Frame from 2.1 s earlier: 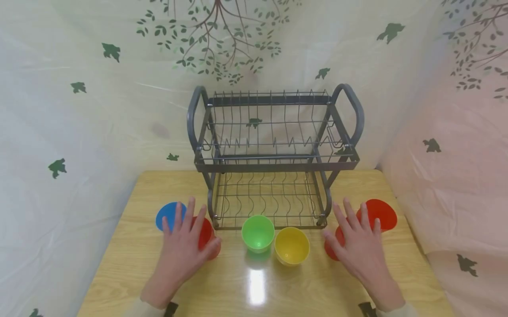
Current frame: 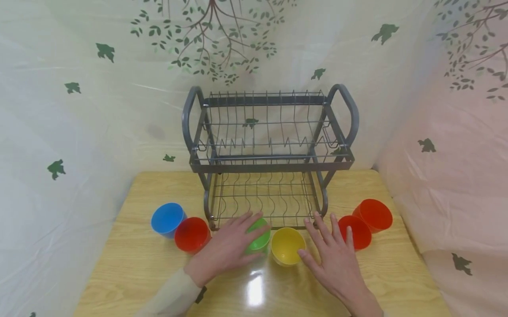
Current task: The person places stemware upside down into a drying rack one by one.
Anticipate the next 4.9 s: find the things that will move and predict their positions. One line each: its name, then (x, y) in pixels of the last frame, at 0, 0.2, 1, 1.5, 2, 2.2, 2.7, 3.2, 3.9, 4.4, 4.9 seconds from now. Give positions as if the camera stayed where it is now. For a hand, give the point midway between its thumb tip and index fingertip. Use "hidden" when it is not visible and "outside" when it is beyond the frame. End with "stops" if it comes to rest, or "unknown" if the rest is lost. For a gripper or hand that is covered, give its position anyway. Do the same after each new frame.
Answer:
green plastic wine glass: (259, 238) (256, 237) (231, 239) (225, 235) (229, 231) (231, 228) (236, 222) (245, 219) (253, 216) (254, 216) (259, 216)
left hand: (269, 240) (267, 239) (234, 234) (213, 227) (203, 222) (202, 220) (204, 213) (213, 211) (222, 209) (224, 210) (228, 210)
right hand: (302, 235) (301, 235) (296, 231) (296, 229) (299, 227) (300, 227) (298, 229) (293, 225) (280, 221) (278, 218) (274, 217)

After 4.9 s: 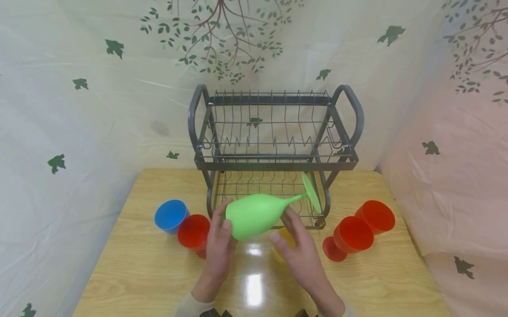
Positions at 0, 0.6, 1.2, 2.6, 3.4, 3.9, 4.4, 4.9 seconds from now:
green plastic wine glass: (263, 214) (269, 213) (275, 212) (302, 202) (339, 167) (353, 139) (350, 113) (343, 99)
left hand: (232, 208) (238, 209) (238, 210) (211, 181) stops
right hand: (277, 215) (278, 215) (285, 214) (311, 207) (345, 174) (359, 143) (356, 112) (351, 97)

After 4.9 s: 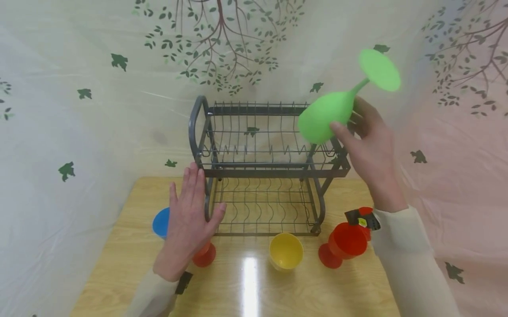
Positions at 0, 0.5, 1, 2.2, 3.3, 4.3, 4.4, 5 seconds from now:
green plastic wine glass: (334, 110) (329, 112) (322, 117) (315, 122) stops
right hand: (342, 108) (334, 109) (327, 113) (322, 117) (355, 143) (325, 211) (323, 216) (311, 236)

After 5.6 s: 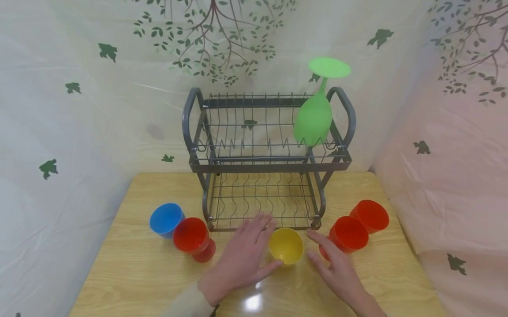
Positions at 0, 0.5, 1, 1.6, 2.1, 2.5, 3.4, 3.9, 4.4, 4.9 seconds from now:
yellow plastic wine glass: (287, 247) (287, 247) (287, 247) (283, 249) (261, 250) (250, 246) (244, 238) (242, 234) (246, 233) (253, 231)
left hand: (280, 241) (296, 250) (303, 255) (295, 252) (270, 243) (249, 234) (225, 224) (219, 222) (222, 220) (228, 222)
right hand: (308, 243) (306, 248) (305, 250) (304, 251) (296, 252) (296, 245) (298, 232) (302, 226) (301, 231) (293, 233)

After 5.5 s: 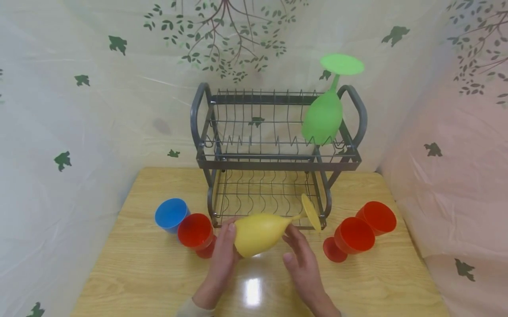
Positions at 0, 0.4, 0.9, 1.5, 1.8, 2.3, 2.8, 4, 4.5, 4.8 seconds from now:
yellow plastic wine glass: (267, 230) (267, 230) (270, 228) (274, 229) (278, 229) (289, 226) (290, 226) (303, 219) (307, 209) (312, 198)
left hand: (240, 220) (241, 220) (245, 220) (248, 221) (245, 220) (228, 212) (211, 197) unknown
right hand: (286, 235) (281, 236) (280, 234) (284, 232) (288, 233) (299, 230) (302, 231) (312, 226) (315, 218) (320, 207)

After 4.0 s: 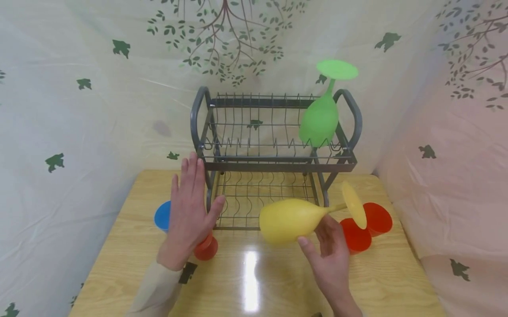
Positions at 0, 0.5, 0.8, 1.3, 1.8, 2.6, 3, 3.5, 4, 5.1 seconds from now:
yellow plastic wine glass: (300, 218) (304, 208) (309, 197) (312, 167) (311, 143) (307, 103) (300, 100) (291, 103) (284, 107) (279, 112)
right hand: (309, 225) (312, 217) (316, 205) (320, 176) (318, 149) (311, 109) (306, 101) (298, 103) (291, 105) (284, 108)

